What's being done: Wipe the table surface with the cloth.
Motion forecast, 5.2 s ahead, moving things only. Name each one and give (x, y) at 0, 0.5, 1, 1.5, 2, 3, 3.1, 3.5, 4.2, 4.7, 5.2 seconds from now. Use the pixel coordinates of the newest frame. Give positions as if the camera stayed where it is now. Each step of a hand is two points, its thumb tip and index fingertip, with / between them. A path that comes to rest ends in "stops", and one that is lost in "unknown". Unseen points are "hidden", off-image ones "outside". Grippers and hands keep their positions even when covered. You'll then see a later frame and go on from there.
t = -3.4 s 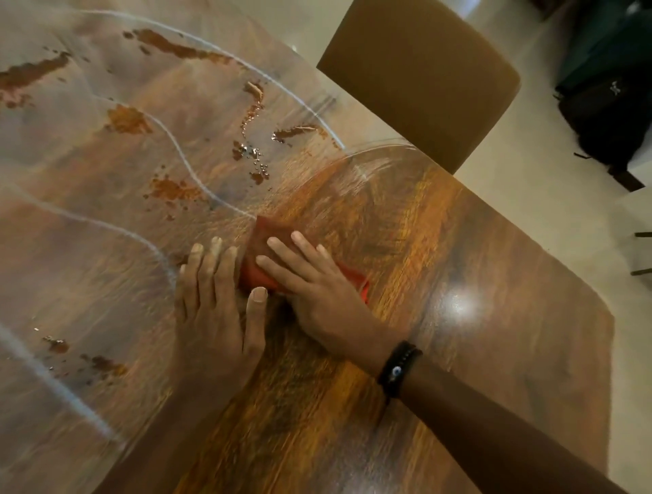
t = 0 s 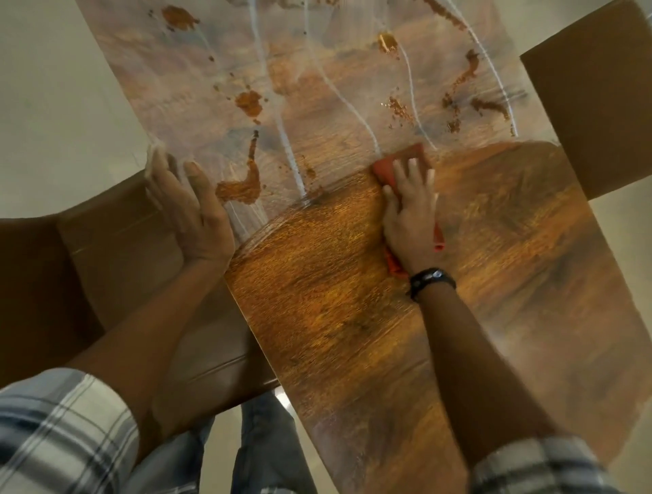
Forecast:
red folded cloth: hidden hidden (215, 209) (242, 259) (430, 145) (401, 132) (354, 132) (284, 196) (355, 239) (406, 206) (528, 110)

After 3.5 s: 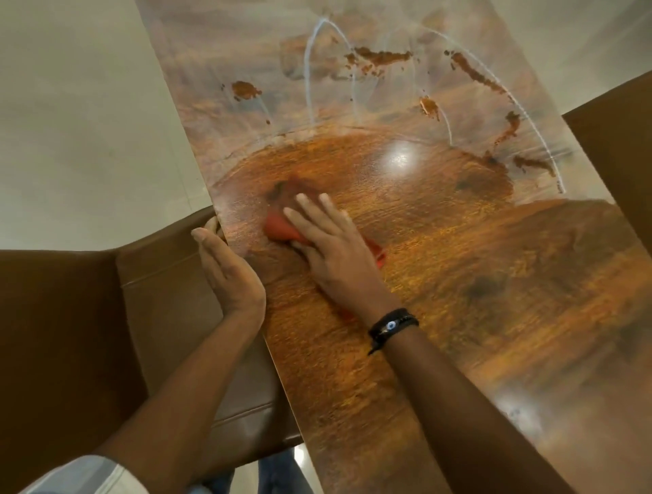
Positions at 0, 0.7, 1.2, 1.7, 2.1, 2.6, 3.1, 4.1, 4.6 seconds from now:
red folded cloth: (322, 244) (391, 292) (445, 260) (574, 167) (453, 158) (597, 203) (537, 156) (468, 251) (540, 306)
left hand: (194, 236)/(216, 213) (278, 215)/(276, 196) (442, 153)/(424, 142) (448, 167)/(427, 149) (447, 160)/(422, 138) (448, 167)/(425, 146) (450, 165)/(426, 144) (445, 158)/(431, 140) (324, 219)/(309, 184)
right hand: (300, 238)/(291, 207) (375, 286)/(369, 248) (428, 272)/(416, 238) (570, 143)/(578, 135) (431, 162)/(422, 135) (597, 179)/(609, 174) (528, 129)/(540, 116) (441, 245)/(450, 215) (525, 279)/(537, 260)

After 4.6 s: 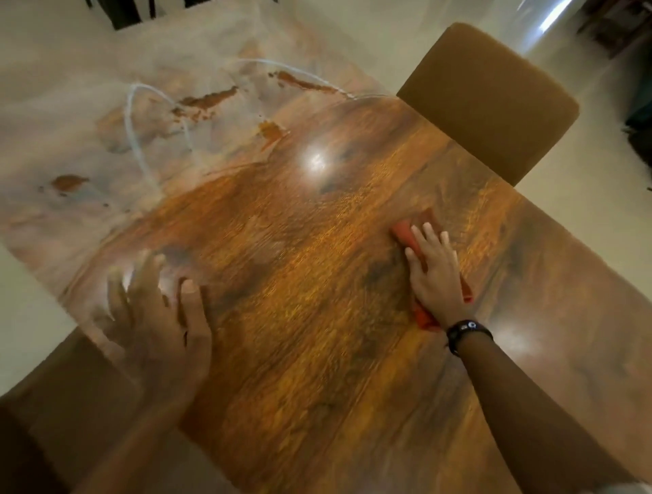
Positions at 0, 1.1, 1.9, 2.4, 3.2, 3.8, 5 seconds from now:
red folded cloth: (431, 267) (210, 300) (291, 156) (102, 292) (108, 263) (132, 262) (321, 97)
left hand: (182, 286)/(155, 257) (76, 321)/(56, 310) outside outside outside outside (230, 151)/(216, 130)
right hand: (409, 250)/(415, 228) (188, 307)/(172, 272) (267, 141)/(276, 123) (86, 307)/(54, 274) (82, 275)/(68, 245) (107, 284)/(81, 257) (301, 85)/(303, 69)

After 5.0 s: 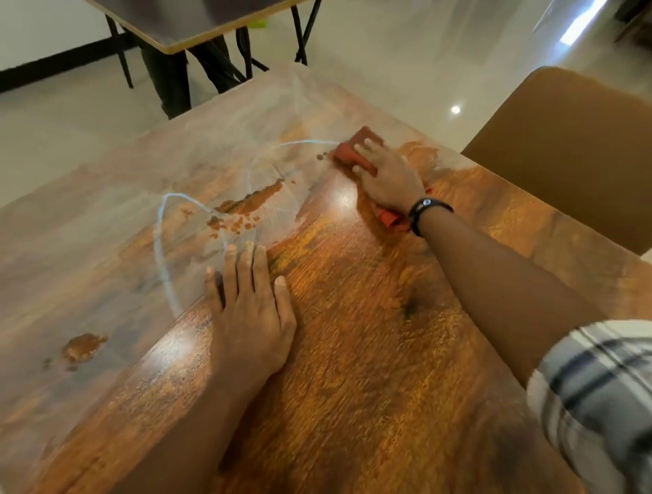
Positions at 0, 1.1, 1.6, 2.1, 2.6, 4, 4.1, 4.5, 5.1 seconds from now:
red folded cloth: (380, 177) (396, 178) (415, 153) (368, 251) (292, 348) (107, 345) (80, 381) (289, 215) (57, 466)
left hand: (281, 280)/(260, 246) (284, 280)/(259, 243) (282, 278)/(259, 243) (291, 274)/(244, 237) (25, 356)/outside outside outside outside outside
right hand: (356, 168)/(356, 147) (374, 166)/(373, 147) (395, 138)/(401, 124) (341, 245)/(338, 212) (260, 356)/(246, 310) (58, 359)/(49, 315) (25, 406)/(12, 360) (255, 202)/(267, 178) (5, 487)/outside

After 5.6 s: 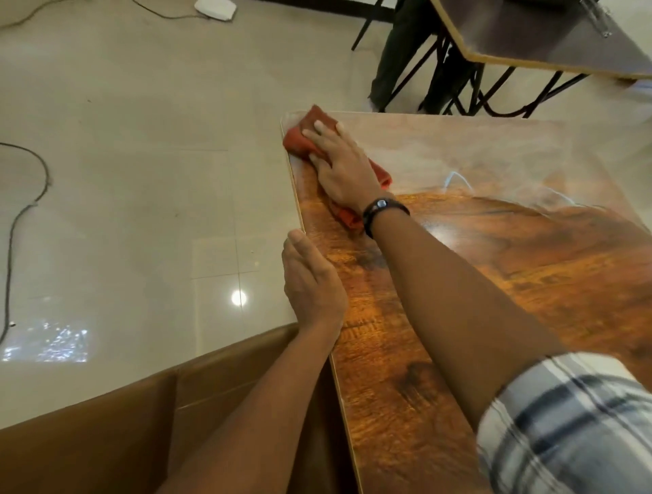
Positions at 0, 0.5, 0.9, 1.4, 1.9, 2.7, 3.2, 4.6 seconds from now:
red folded cloth: (335, 165) (435, 256) (353, 202) (340, 134) (354, 142) (516, 210) (410, 178) (459, 163)
left hand: (291, 234)/(290, 224) (307, 230)/(306, 224) (300, 230)/(295, 230) (297, 240)/(300, 244) (301, 238)/(309, 239) (401, 192)/(380, 165) (387, 192)/(361, 160) (401, 195)/(395, 162)
right hand: (315, 154)/(307, 130) (413, 247)/(406, 213) (331, 192)/(321, 164) (317, 117)/(313, 95) (333, 127)/(330, 105) (496, 195)/(500, 174) (388, 176)/(379, 148) (439, 153)/(440, 128)

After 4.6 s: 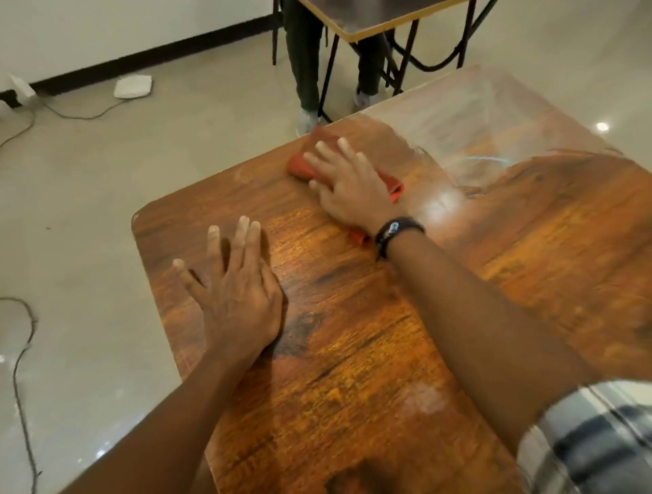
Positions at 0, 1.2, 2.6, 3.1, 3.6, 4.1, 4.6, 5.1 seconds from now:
red folded cloth: (343, 180) (456, 212) (378, 138) (469, 97) (479, 118) outside (338, 164) (317, 349)
left hand: (264, 263)/(254, 222) (386, 206)/(359, 177) (381, 207)/(354, 178) (380, 205)/(354, 177) (383, 204)/(357, 175) (381, 209)/(355, 184) (298, 186)/(300, 178) (222, 314)/(243, 299)
right hand: (313, 182)/(307, 152) (440, 224)/(416, 191) (360, 135)/(347, 114) (448, 84)/(447, 67) (464, 103)/(466, 85) outside (310, 157)/(304, 134) (293, 364)/(274, 322)

